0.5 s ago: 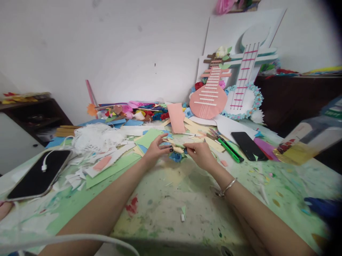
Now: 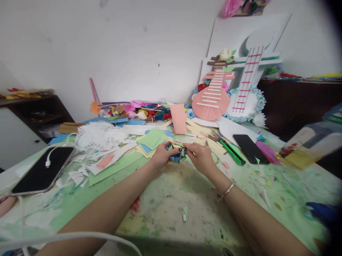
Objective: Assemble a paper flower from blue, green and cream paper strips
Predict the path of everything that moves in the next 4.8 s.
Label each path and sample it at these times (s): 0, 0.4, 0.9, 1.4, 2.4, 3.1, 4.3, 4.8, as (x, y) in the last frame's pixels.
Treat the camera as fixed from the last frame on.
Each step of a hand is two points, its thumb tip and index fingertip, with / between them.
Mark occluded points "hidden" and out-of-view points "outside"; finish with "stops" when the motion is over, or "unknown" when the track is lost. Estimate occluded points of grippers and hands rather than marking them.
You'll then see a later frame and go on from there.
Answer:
blue, green and cream paper flower: (177, 154) (174, 151) (175, 152) (176, 154) (182, 157) (185, 154) stops
thin wooden stick: (176, 144) (178, 142) (194, 140) (179, 150) hidden (189, 140) (189, 142) (190, 147)
left hand: (182, 149)/(180, 144) (179, 146)/(176, 141) (180, 150)/(178, 142) (182, 156)/(183, 145) (185, 167)/(187, 147) (183, 157)/(185, 146) (180, 159)/(179, 150) (183, 159)/(177, 152)
right hand: (187, 149)/(179, 146) (192, 149)/(184, 144) (192, 147)/(189, 141) (186, 153)/(178, 148) unknown

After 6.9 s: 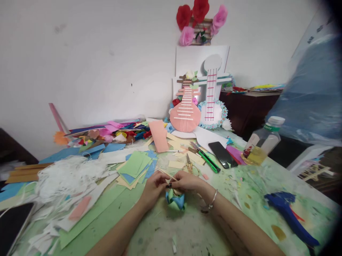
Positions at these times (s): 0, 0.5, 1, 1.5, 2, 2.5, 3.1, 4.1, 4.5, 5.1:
blue, green and cream paper flower: (175, 198) (173, 202) (166, 194) (167, 189) (168, 190) (171, 193) (164, 195) (164, 198) (164, 208) (164, 205)
thin wooden stick: (167, 174) (167, 174) (167, 168) (172, 166) (174, 164) (171, 166) (173, 166) (166, 169) (165, 171) (164, 173)
left hand: (170, 184)/(170, 180) (168, 182)/(164, 179) (168, 180)/(168, 176) (169, 182)/(169, 179) (170, 182)/(170, 179) (174, 184)/(169, 182) (166, 181)/(167, 179) (166, 183)/(161, 182) (161, 191)/(160, 188) (162, 189)/(157, 189)
right hand: (169, 187)/(176, 190) (170, 188)/(174, 190) (168, 179)/(166, 183) (171, 177)/(171, 182) (173, 176)/(174, 178) (171, 178)/(173, 178) (166, 181)/(170, 181) (169, 182)/(170, 182) (165, 191)/(166, 190) (167, 189)/(171, 189)

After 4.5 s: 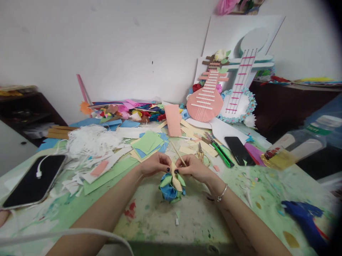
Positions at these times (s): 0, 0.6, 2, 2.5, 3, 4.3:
blue, green and cream paper flower: (172, 186) (172, 184) (172, 183) (171, 176) (169, 177) (170, 173)
thin wooden stick: (178, 153) (175, 156) (175, 153) (173, 153) (170, 153) (168, 156)
left hand: (171, 170)/(170, 168) (172, 170)/(167, 168) (171, 170)/(171, 173) (174, 166)/(174, 166) (172, 165)/(171, 165) (172, 162)/(171, 159)
right hand: (176, 172)/(176, 171) (176, 170)/(180, 171) (177, 171)/(178, 172) (178, 166)/(178, 170) (176, 165)/(175, 168) (180, 162)/(170, 160)

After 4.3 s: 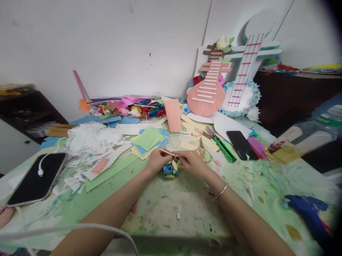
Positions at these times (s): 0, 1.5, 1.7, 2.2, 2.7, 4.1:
blue, green and cream paper flower: (171, 169) (170, 167) (172, 163) (172, 156) (174, 159) (175, 158)
thin wooden stick: (168, 152) (168, 151) (172, 147) (176, 144) stops
left hand: (172, 158)/(172, 155) (173, 151)/(171, 151) (174, 152)/(174, 147) (177, 159)/(178, 146) (180, 161)/(180, 148) (182, 163)/(180, 154)
right hand: (180, 158)/(171, 156) (178, 156)/(175, 161) (180, 152)/(175, 153) (183, 150)/(176, 150) (181, 149)/(177, 150) (182, 149)/(179, 147)

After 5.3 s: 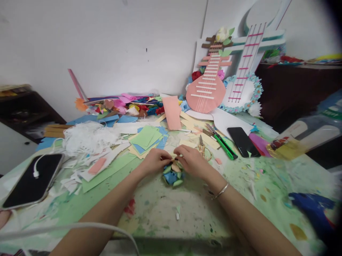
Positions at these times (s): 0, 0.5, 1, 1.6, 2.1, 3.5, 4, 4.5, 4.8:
blue, green and cream paper flower: (173, 175) (171, 167) (172, 168) (172, 157) (172, 158) (174, 172) (177, 174) stops
thin wooden stick: (175, 156) (182, 149) (183, 149) (176, 141) (178, 141) (186, 156) (188, 157) (185, 156) (185, 158)
left hand: (171, 160)/(174, 162) (171, 157)/(173, 156) (170, 156)/(174, 155) (166, 149)/(171, 150) (167, 149)/(171, 149) (173, 161)/(171, 159) (173, 164)/(170, 164) stops

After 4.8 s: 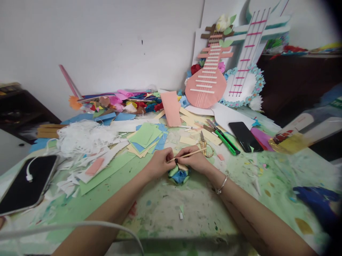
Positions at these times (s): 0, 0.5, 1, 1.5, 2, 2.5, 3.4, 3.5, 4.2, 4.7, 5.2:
blue, green and cream paper flower: (179, 174) (175, 166) (174, 160) (163, 159) (167, 160) (169, 161) (165, 150) (163, 148) (168, 152) (171, 154) (174, 157)
thin wooden stick: (187, 155) (187, 151) (189, 150) (178, 154) (169, 148) (165, 145) (180, 143) (184, 143) (184, 137) (178, 145) (169, 157)
left hand: (174, 162)/(171, 162) (171, 150)/(168, 144) (176, 150)/(177, 147) (172, 147)/(172, 144) (175, 150)/(172, 145) (177, 149)/(181, 150) (171, 149)/(168, 139) (169, 147)/(165, 138) (175, 153)/(172, 145) (176, 158)/(175, 150) (179, 162)/(178, 148)
right hand: (179, 161)/(176, 160) (177, 152)/(177, 152) (180, 147)/(179, 149) (181, 151)/(176, 151) (176, 152)/(176, 162) (179, 154)/(175, 152) (184, 148)/(194, 154) (188, 151)/(200, 157) (184, 148)/(181, 144) (181, 152)/(177, 153) (181, 153)/(178, 151)

